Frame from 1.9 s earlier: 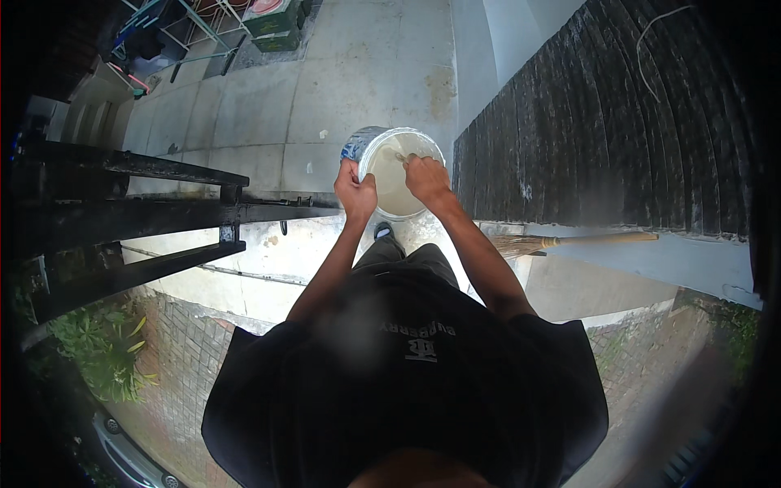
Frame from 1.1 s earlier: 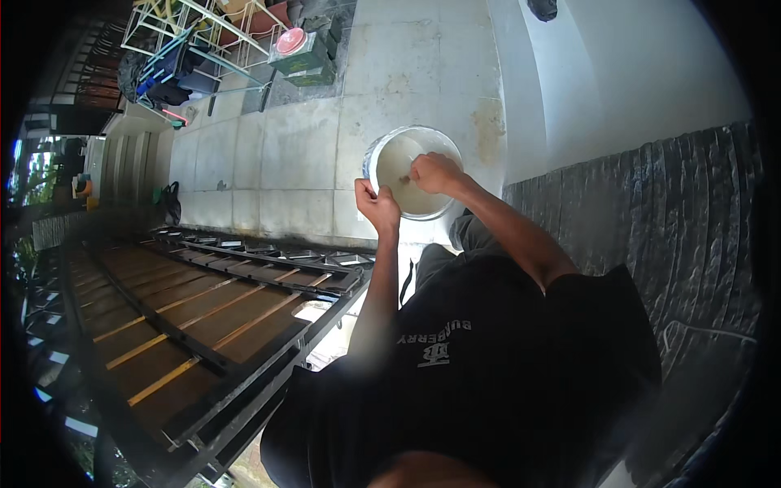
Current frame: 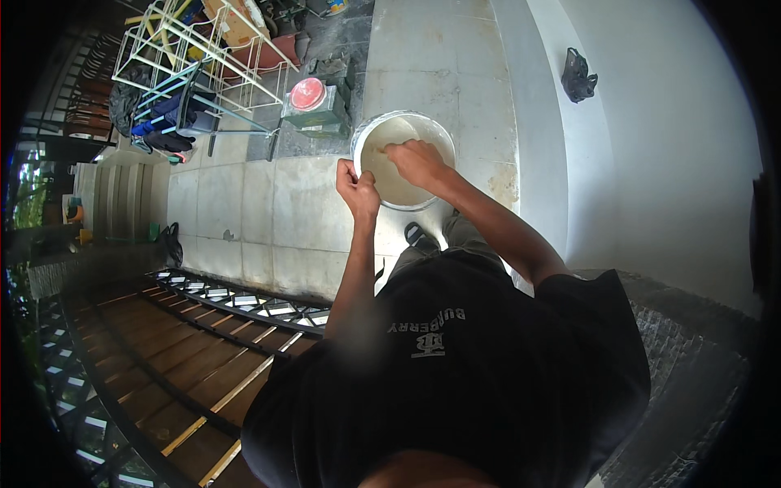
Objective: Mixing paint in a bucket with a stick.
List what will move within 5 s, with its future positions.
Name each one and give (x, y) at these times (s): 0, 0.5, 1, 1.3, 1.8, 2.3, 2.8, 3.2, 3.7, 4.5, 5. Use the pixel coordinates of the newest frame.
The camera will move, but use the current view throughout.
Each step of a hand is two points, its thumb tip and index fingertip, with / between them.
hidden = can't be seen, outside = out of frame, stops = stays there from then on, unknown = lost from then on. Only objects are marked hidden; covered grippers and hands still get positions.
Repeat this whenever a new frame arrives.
white paint bucket: (403, 160) (406, 101) (426, 43) (429, 29) outside outside outside outside outside outside outside
wooden stirring stick: (383, 150) (394, 111) (436, 34) (427, 37) (426, 20) (416, 4) outside outside outside outside outside
left hand: (366, 174)/(359, 177) (369, 113)/(364, 111) (397, 53)/(391, 51) (404, 36)/(398, 36) (399, 3)/(394, 3) outside outside outside outside outside outside
right hand: (398, 156)/(392, 153) (412, 111)/(403, 112) (438, 47)/(434, 47) (435, 43)/(438, 46) (427, 20)/(431, 23) (419, 2)/(423, 7) outside outside outside outside outside

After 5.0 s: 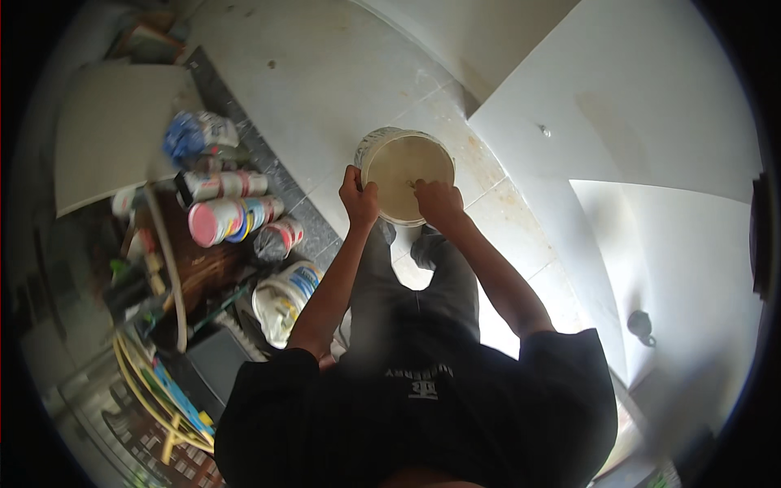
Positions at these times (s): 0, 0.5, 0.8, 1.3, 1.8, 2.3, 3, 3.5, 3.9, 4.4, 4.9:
white paint bucket: (405, 174) (422, 161) (424, 171) stops
wooden stirring stick: (415, 185) (427, 163) (431, 170) (419, 177) (423, 172) (425, 173) (420, 175) (428, 164) (425, 172) stops
left hand: (370, 181)/(362, 182) (406, 159)/(403, 157) (413, 166)/(410, 164) (413, 161)/(411, 158) (420, 162)/(415, 160) (424, 156)/(416, 158) (424, 157)/(424, 150) stops
right hand: (416, 193)/(420, 189) (431, 170)/(432, 167) (428, 175)/(431, 174) (422, 177)/(423, 178) (427, 176)/(427, 177) (427, 174)/(427, 176) (424, 175)/(426, 175) (430, 169)/(431, 169) stops

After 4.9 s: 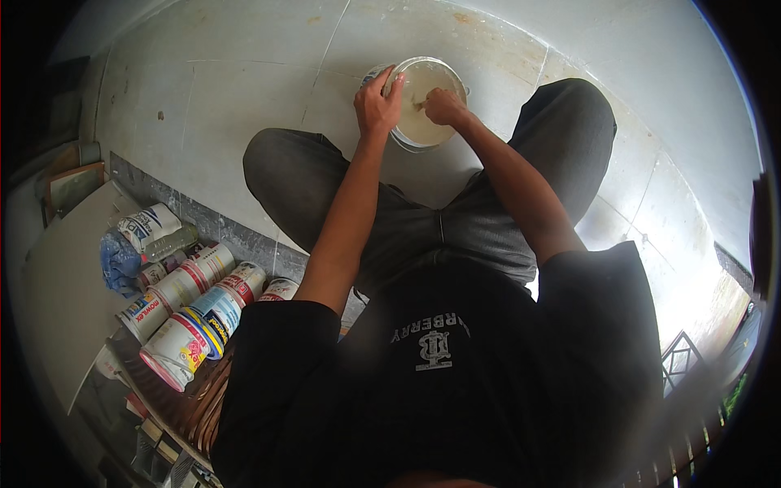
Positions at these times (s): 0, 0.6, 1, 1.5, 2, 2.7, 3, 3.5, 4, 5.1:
wooden stirring stick: (420, 105) (422, 106) (421, 105) (419, 108) (415, 100) (422, 101) (420, 91) (408, 105) (405, 126) (407, 124)
left hand: (401, 76)/(391, 67) (404, 74)/(394, 66) (402, 72)/(392, 65) (406, 74)/(397, 66) (406, 81)/(396, 71) (402, 85)/(379, 95) (378, 75)/(367, 92) (384, 83)/(366, 100) (395, 89)/(373, 103) (395, 88)/(374, 101)
right hand: (428, 101)/(427, 104) (423, 104)/(429, 106) (426, 104)/(425, 106) (423, 105)/(424, 106) (424, 105)/(429, 107) (431, 102)/(435, 100) (430, 95)/(433, 92) (417, 116)/(416, 113) (414, 121)/(419, 126) (422, 124)/(417, 124)

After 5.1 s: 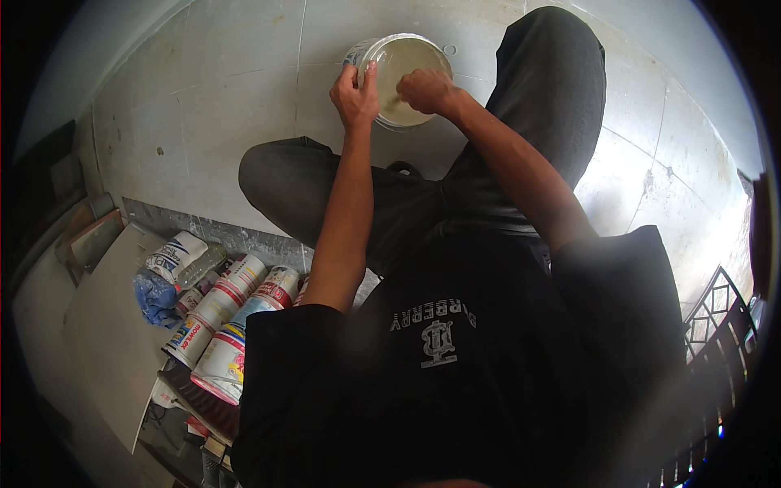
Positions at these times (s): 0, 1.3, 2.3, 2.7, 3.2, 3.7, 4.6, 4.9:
wooden stirring stick: (398, 98) (400, 83) (401, 77) (401, 83) (407, 75) (403, 82) (403, 75) (383, 72)
left hand: (374, 65)/(357, 83) (377, 66)/(363, 84) (372, 64)/(360, 82) (374, 64)/(362, 81) (374, 65)/(361, 84) (372, 65)/(360, 84) (369, 63)/(357, 81) (340, 65)/(338, 86)
right hand: (414, 95)/(409, 95) (406, 82)/(409, 84) (411, 78)/(411, 80) (410, 79)/(412, 80) (415, 81)/(415, 84) (415, 77)/(413, 82) (412, 84)/(415, 85) (391, 79)/(397, 82)

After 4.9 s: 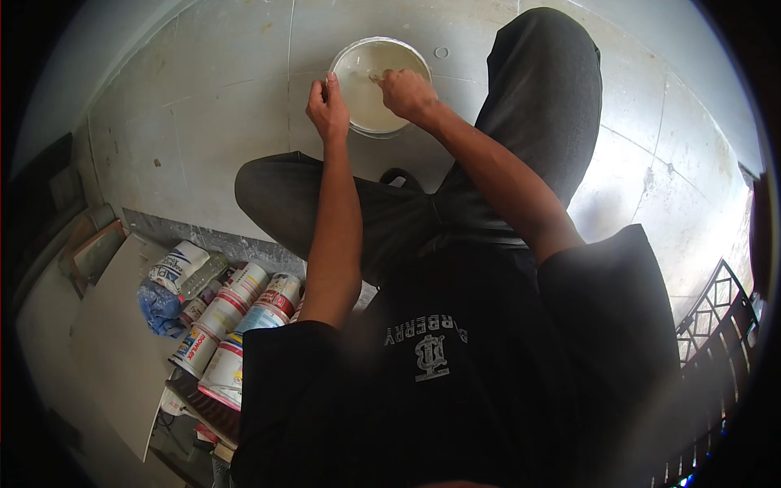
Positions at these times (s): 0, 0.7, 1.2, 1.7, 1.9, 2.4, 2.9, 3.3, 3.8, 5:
wooden stirring stick: (376, 78) (371, 76) (376, 84) (380, 83) (383, 82) (392, 90) (380, 68) (390, 75) (398, 82) (394, 89)
left hand: (331, 73)/(331, 94) (341, 68)/(328, 86) (342, 69)/(327, 84) (349, 65)/(335, 82) (355, 64)/(339, 84) (370, 58)/(355, 75) (349, 60)/(337, 78) (354, 56)/(342, 76) (357, 53)/(342, 76) (365, 55)/(348, 76)
right hand: (385, 85)/(391, 87) (383, 81)/(389, 80) (389, 92)/(388, 89) (386, 96)/(390, 94) (388, 92)/(393, 92) (396, 95)/(403, 94) (392, 72)/(400, 71) (405, 86)/(413, 84) (414, 91)/(419, 90) (403, 78)/(410, 84)

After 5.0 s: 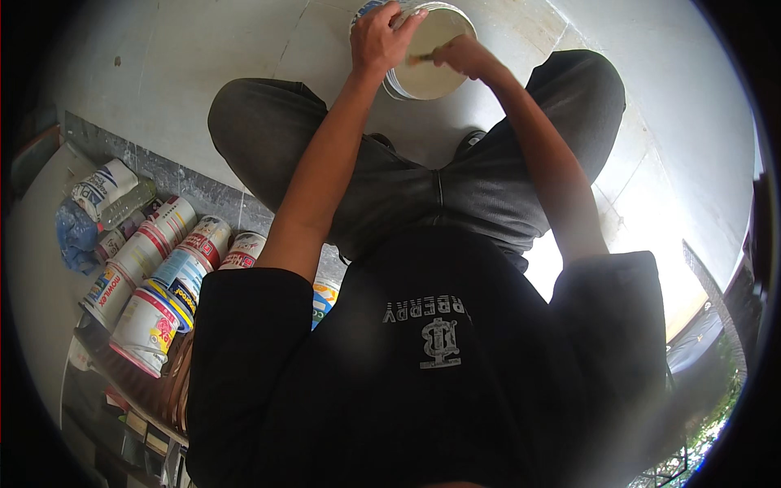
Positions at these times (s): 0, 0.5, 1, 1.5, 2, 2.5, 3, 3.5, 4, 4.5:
wooden stirring stick: (421, 57) (425, 50) (428, 67) (434, 46) (417, 46) (408, 65) (418, 49) (408, 64) (419, 45) (416, 57)
right hand: (437, 51)/(437, 60) (438, 49)/(439, 49) (428, 68)/(433, 63) (441, 46)/(449, 50) (426, 49)/(429, 51) (424, 63)/(421, 65) (427, 55)/(426, 56) (413, 65)/(418, 69) (423, 57)/(424, 61) (423, 53)/(425, 55)

